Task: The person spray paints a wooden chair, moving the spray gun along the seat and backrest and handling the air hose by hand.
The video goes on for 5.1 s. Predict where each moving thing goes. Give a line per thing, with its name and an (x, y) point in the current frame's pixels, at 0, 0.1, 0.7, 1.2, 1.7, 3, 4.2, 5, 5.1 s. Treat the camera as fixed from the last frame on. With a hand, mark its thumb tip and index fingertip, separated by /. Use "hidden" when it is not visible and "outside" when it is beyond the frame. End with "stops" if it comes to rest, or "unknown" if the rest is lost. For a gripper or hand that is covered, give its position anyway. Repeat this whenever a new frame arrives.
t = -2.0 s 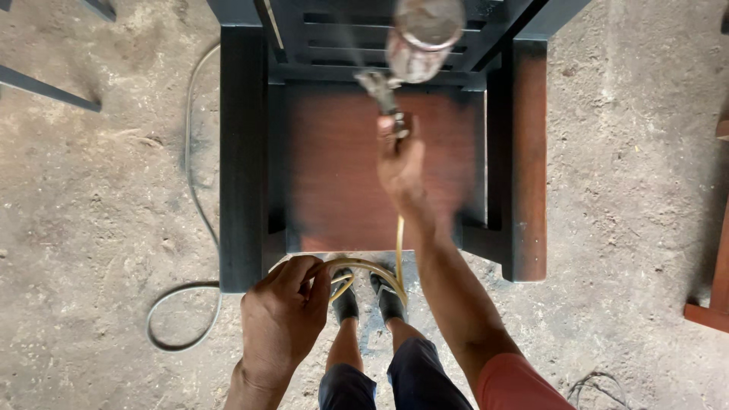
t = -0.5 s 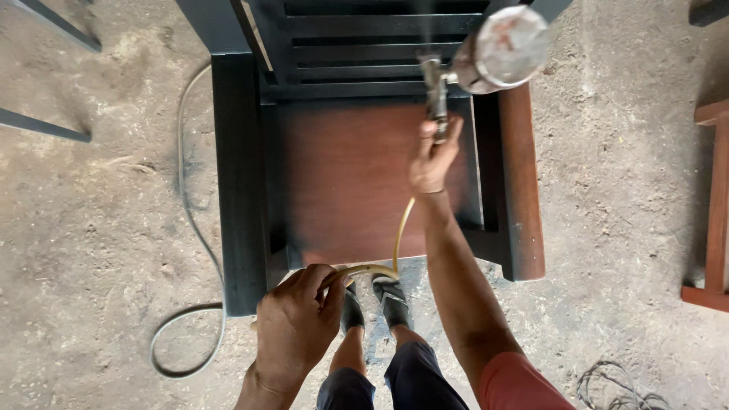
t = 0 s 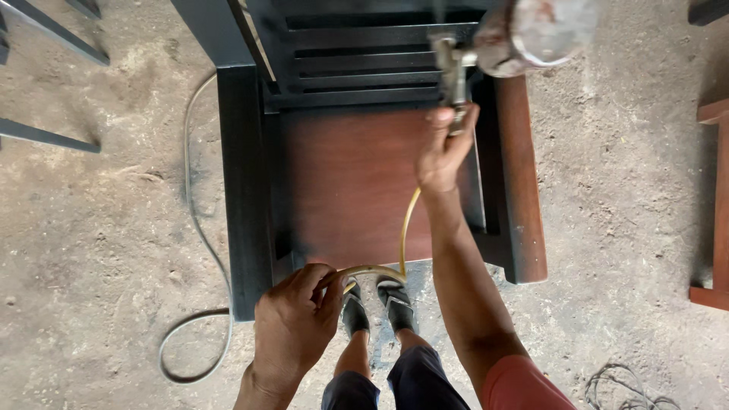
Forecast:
metal spray gun with paint cup: (490, 55) (446, 52) (595, 35) (405, 103) (460, 121) (452, 188) (440, 230) (346, 237) (372, 233)
long yellow air hose: (367, 270) (366, 271) (391, 300) (384, 301) (383, 294) (415, 259) outside outside outside
left hand: (341, 276)/(330, 281) (341, 278)/(330, 282) (362, 304)/(353, 301) (364, 308)/(354, 308) (363, 301)/(354, 301) (443, 133)/(430, 108) outside outside outside
right hand: (450, 111)/(450, 106) (408, 115)/(409, 114) (533, 97)/(531, 89) (389, 146)/(388, 147) (428, 149)/(439, 154) (450, 217)/(448, 210) (430, 268)/(425, 259) (360, 294)/(359, 287) (380, 294)/(372, 282)

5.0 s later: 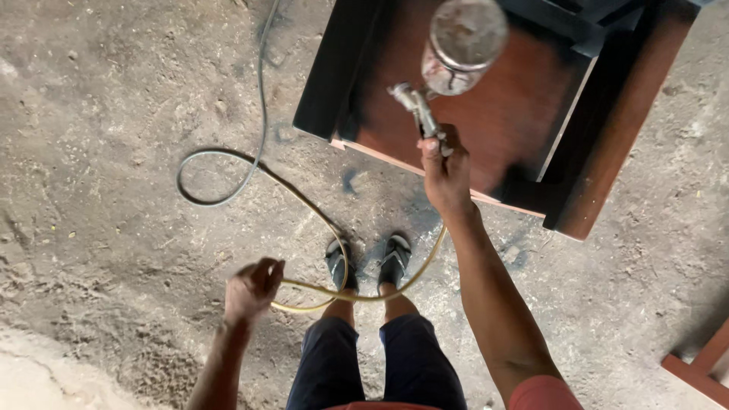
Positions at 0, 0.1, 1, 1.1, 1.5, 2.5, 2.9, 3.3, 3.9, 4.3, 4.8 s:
metal spray gun with paint cup: (444, 77) (469, 89) (380, 175) (410, 187) (497, 230) (403, 181) (507, 219) (440, 188) (464, 199) (501, 209) (384, 145)
long yellow air hose: (321, 292) (316, 281) (252, 288) (260, 281) (305, 293) (288, 275) (315, 282) (287, 270) (308, 278) (336, 266) (301, 238)
left hand: (280, 262)/(278, 268) (272, 248)/(270, 252) (231, 264)/(228, 260) (240, 260)/(237, 255) (280, 274)/(279, 267) (268, 253)/(264, 250) (292, 264)/(287, 255) (268, 253)/(263, 245) (285, 254)/(281, 246) (319, 252)/(317, 234) (284, 217)/(284, 203)
right hand: (430, 138)/(423, 142) (445, 151)/(435, 147) (356, 201)/(360, 206) (380, 212)/(384, 216) (458, 237)/(459, 246) (375, 207)/(382, 211) (468, 231)/(470, 238) (407, 212)/(409, 217) (429, 215)/(437, 224) (463, 218)/(464, 231) (358, 178)/(364, 184)

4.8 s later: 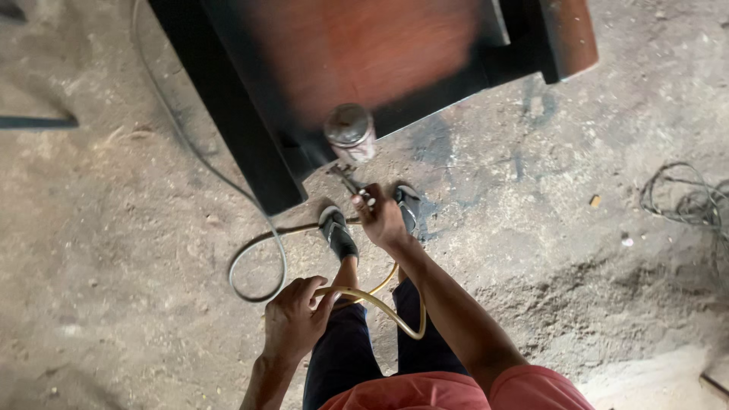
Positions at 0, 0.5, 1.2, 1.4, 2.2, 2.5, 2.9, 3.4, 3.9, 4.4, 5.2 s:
metal spray gun with paint cup: (351, 150) (494, 89) (351, 145) (417, 114) (362, 126) (361, 121) (490, 60) (428, 103) (480, 78) (333, 127) (455, 68)
long yellow air hose: (362, 295) (372, 284) (355, 285) (360, 284) (358, 277) (364, 277) (371, 268) (327, 297) (343, 272) (361, 274) (365, 267)
left hand: (335, 292)/(324, 281) (328, 287)/(327, 275) (318, 279)/(318, 268) (321, 278)/(323, 265) (336, 276)/(333, 258) (337, 274)/(336, 255) (344, 273)/(340, 251) (284, 294)/(279, 282) (305, 273)/(299, 263) (326, 277)/(318, 264) (327, 270)/(321, 260)
right hand: (357, 197)/(365, 194) (467, 130)/(478, 136) (361, 187)/(362, 187) (408, 157)/(419, 159) (360, 172)/(365, 164) (364, 160)/(374, 163) (460, 94)/(479, 107) (400, 152)/(402, 154) (454, 114)/(461, 126) (340, 170)/(350, 173) (433, 109)/(443, 112)

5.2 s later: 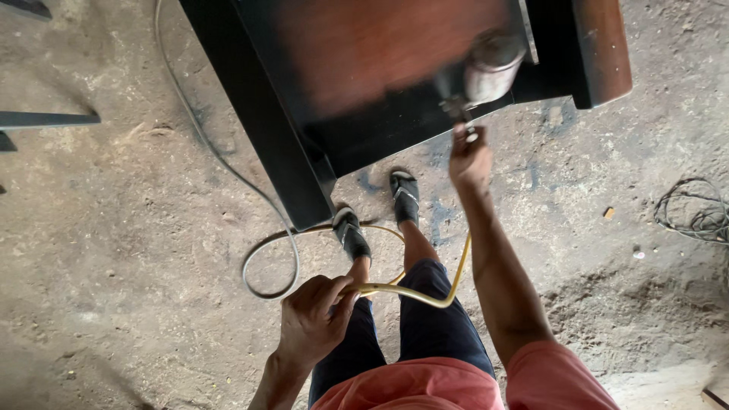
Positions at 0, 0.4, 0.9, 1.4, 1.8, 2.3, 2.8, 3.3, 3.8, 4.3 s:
metal spray gun with paint cup: (483, 87) (351, 135) (503, 66) (475, 74) (365, 117) (504, 69) (415, 106) (403, 91) (523, 45) (356, 111)
long yellow air hose: (392, 288) (376, 292) (399, 278) (391, 273) (381, 276) (405, 270) (385, 277) (391, 267) (408, 256) (387, 260)
left hand: (355, 289)/(350, 280) (343, 291)/(337, 281) (361, 280)/(358, 266) (360, 275)/(355, 254) (349, 274)/(344, 266) (369, 269)/(364, 254) (360, 276)/(355, 263) (362, 265)/(359, 251) (377, 260)/(370, 251) (364, 260)/(358, 240)
right hand: (458, 126)/(467, 128) (356, 178)/(362, 179) (472, 105)/(492, 108) (453, 114)/(461, 117) (367, 161)/(374, 165) (476, 109)/(495, 116) (406, 151)/(412, 152) (394, 135)/(408, 139) (489, 82)/(508, 96) (358, 157)/(364, 159)

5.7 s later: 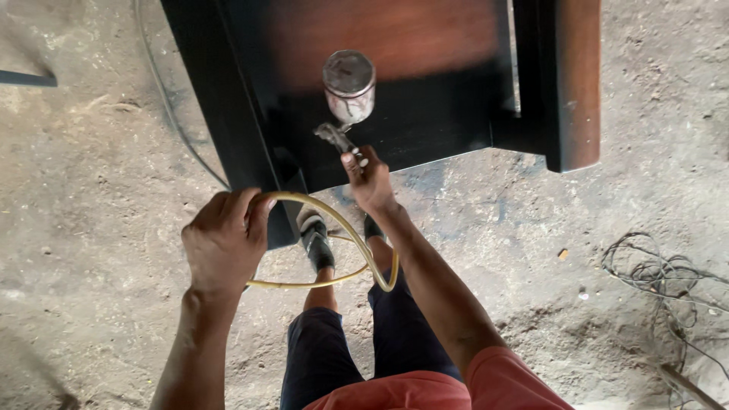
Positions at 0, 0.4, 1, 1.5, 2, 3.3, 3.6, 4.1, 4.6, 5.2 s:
metal spray gun with paint cup: (347, 109) (509, 75) (355, 112) (496, 79) (416, 87) (378, 81) (317, 86) (506, 41) (362, 66) (458, 43)
long yellow air hose: (319, 205) (362, 199) (285, 233) (334, 215) (332, 178) (326, 219) (321, 217) (360, 207) (330, 211) (355, 202)
left hand: (269, 195)/(259, 199) (310, 201)/(306, 199) (226, 237)/(217, 239) (277, 221)/(269, 218) (292, 173)/(277, 180) (282, 227)/(274, 229) (274, 224)/(266, 228) (326, 213)/(317, 217) (298, 221)/(287, 224) (318, 210)/(308, 213)
right hand: (346, 158)/(352, 159) (468, 113)/(489, 127) (344, 159)/(353, 163) (460, 114)/(474, 124) (397, 135)/(403, 136) (361, 126)/(373, 132) (315, 139)/(329, 144) (470, 82)/(489, 97) (350, 116)/(361, 124) (433, 86)/(450, 94)

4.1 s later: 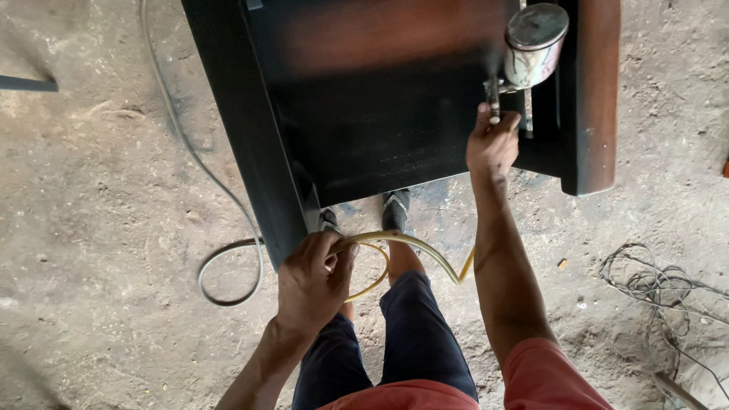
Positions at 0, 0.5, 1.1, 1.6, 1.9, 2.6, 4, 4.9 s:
metal spray gun with paint cup: (522, 66) (381, 88) (476, 68) (448, 68) (344, 82) (525, 43) (449, 36) (517, 12)
long yellow air hose: (387, 236) (358, 240) (382, 231) (370, 231) (348, 227) (379, 215) (363, 206) (379, 189)
left hand: (354, 242)/(344, 246) (326, 250)/(315, 254) (346, 239)/(335, 242) (337, 239)/(326, 241) (310, 239)/(301, 246) (342, 224)/(329, 230) (325, 221)/(316, 224) (343, 201)/(334, 206)
right hand: (486, 104)/(502, 119) (368, 137)/(377, 143) (450, 109)/(466, 116) (422, 108)/(432, 115) (341, 134)/(350, 138) (481, 81)/(496, 98) (424, 85)/(431, 93) (481, 53)/(494, 67)

